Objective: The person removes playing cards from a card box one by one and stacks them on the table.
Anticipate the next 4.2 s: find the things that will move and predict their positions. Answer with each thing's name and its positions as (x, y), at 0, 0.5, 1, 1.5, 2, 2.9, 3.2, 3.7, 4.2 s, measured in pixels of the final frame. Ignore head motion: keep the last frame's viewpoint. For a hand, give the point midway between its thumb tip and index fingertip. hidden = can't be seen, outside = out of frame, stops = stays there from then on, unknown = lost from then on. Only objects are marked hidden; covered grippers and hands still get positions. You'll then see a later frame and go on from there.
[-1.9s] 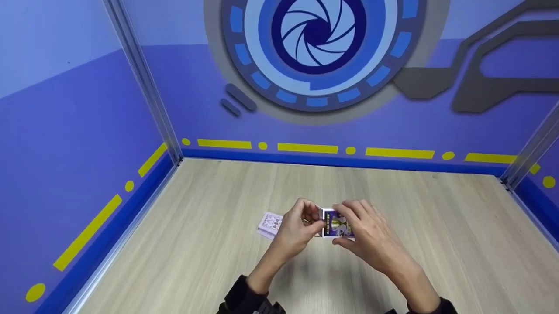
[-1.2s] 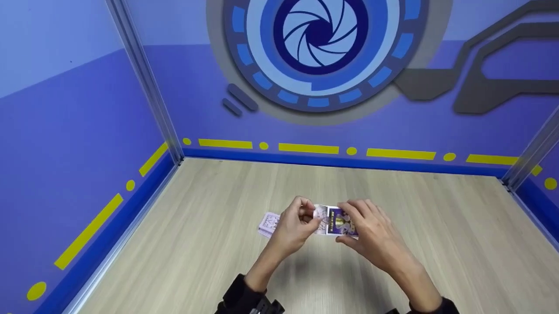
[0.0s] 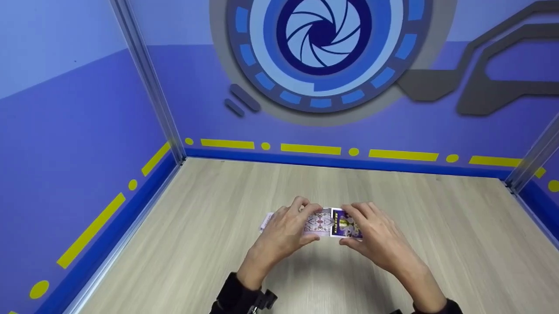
playing card with patterned back: (316, 222) (313, 214) (287, 211) (284, 221) (286, 224) (286, 224) (281, 223) stops
left hand: (324, 225) (309, 217) (284, 215) (280, 224) (283, 227) (281, 226) (281, 221) (311, 213) (326, 224)
right hand: (344, 228) (350, 224) (355, 224) (356, 224) (355, 226) (354, 226) (354, 226) (352, 225) (343, 231)

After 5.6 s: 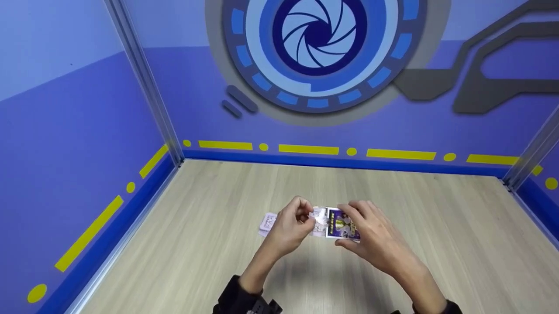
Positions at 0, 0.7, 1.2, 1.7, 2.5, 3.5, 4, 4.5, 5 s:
purple card box: (344, 224) (347, 223) (351, 217) (354, 216) (354, 217) (353, 220) stops
playing card with patterned back: (319, 221) (317, 219) (303, 210) (279, 214) (280, 221) stops
left hand: (315, 219) (321, 224) (305, 212) (279, 213) (277, 222) (276, 227) (277, 226) (282, 224) (316, 212)
right hand: (341, 229) (343, 227) (349, 223) (354, 221) (353, 223) (350, 227) stops

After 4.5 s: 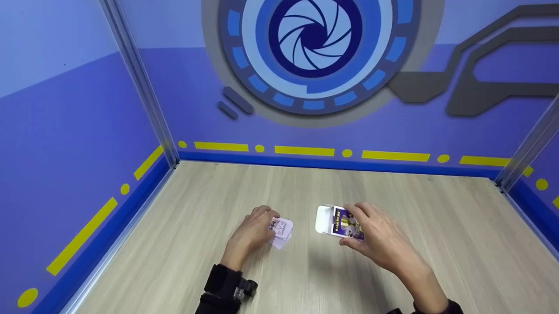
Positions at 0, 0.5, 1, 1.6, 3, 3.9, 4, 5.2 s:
purple card box: (347, 222) (346, 222) (340, 224) (337, 228) (342, 225) (350, 219) (350, 219) (350, 228)
playing card with patterned back: hidden hidden hidden hidden (311, 222) (277, 210) (277, 212) (277, 225)
left hand: (278, 226) (312, 213) (324, 218) (323, 224) (319, 226) (277, 212) (275, 214) (274, 223)
right hand: (345, 228) (344, 228) (338, 231) (335, 234) (338, 229) (348, 225) (348, 225) (349, 233)

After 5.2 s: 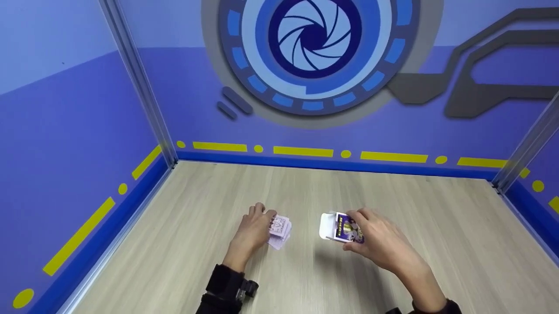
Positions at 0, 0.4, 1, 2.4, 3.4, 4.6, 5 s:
purple card box: (348, 229) (348, 230) (348, 230) (338, 237) (335, 230) (350, 224) (370, 214)
playing card with patterned back: hidden hidden hidden hidden (312, 227) (311, 225) (289, 209)
left hand: (272, 223) (273, 223) (274, 227) (326, 234) (315, 224) (311, 230) (285, 214)
right hand: (347, 234) (347, 235) (347, 236) (338, 244) (331, 236) (348, 229) (372, 220)

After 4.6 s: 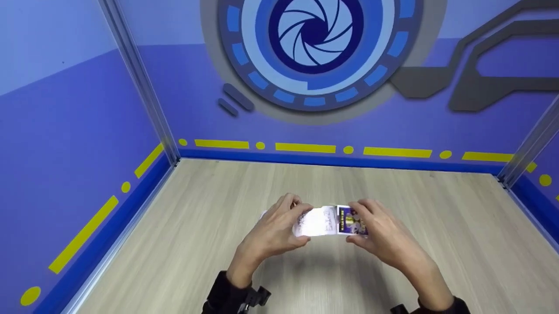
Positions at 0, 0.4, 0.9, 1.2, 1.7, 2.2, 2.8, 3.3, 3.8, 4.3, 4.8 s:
purple card box: (353, 221) (373, 211) (378, 211) (374, 213) (369, 217) (368, 217) (369, 217) (369, 218) (363, 217) (353, 220) (353, 220)
playing card with patterned back: (314, 222) (290, 206) (275, 213) (277, 218) (277, 221) (280, 223) (282, 222) (278, 219) stops
left hand: (314, 226) (288, 211) (272, 215) (274, 219) (275, 222) (275, 224) (277, 221) (286, 213) (336, 206) (339, 217) (338, 215)
right hand: (351, 225) (375, 216) (379, 217) (375, 218) (369, 223) (368, 223) (369, 224) (369, 224) (362, 223) (351, 226) (352, 225)

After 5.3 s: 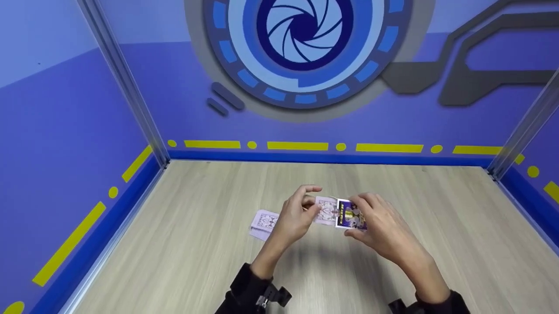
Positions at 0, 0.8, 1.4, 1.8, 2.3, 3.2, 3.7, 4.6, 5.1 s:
playing card with patterned back: (325, 210) (319, 212) (290, 201) (279, 208) (275, 219) (276, 223) (277, 230) (269, 231) (269, 231)
stack of playing cards: (264, 229) (264, 229) (264, 229) (264, 229) (264, 229) (264, 229) (276, 237) (268, 236) (268, 236)
left hand: (323, 202) (324, 216) (288, 199) (277, 208) (275, 219) (276, 224) (279, 232) (280, 221) (327, 206)

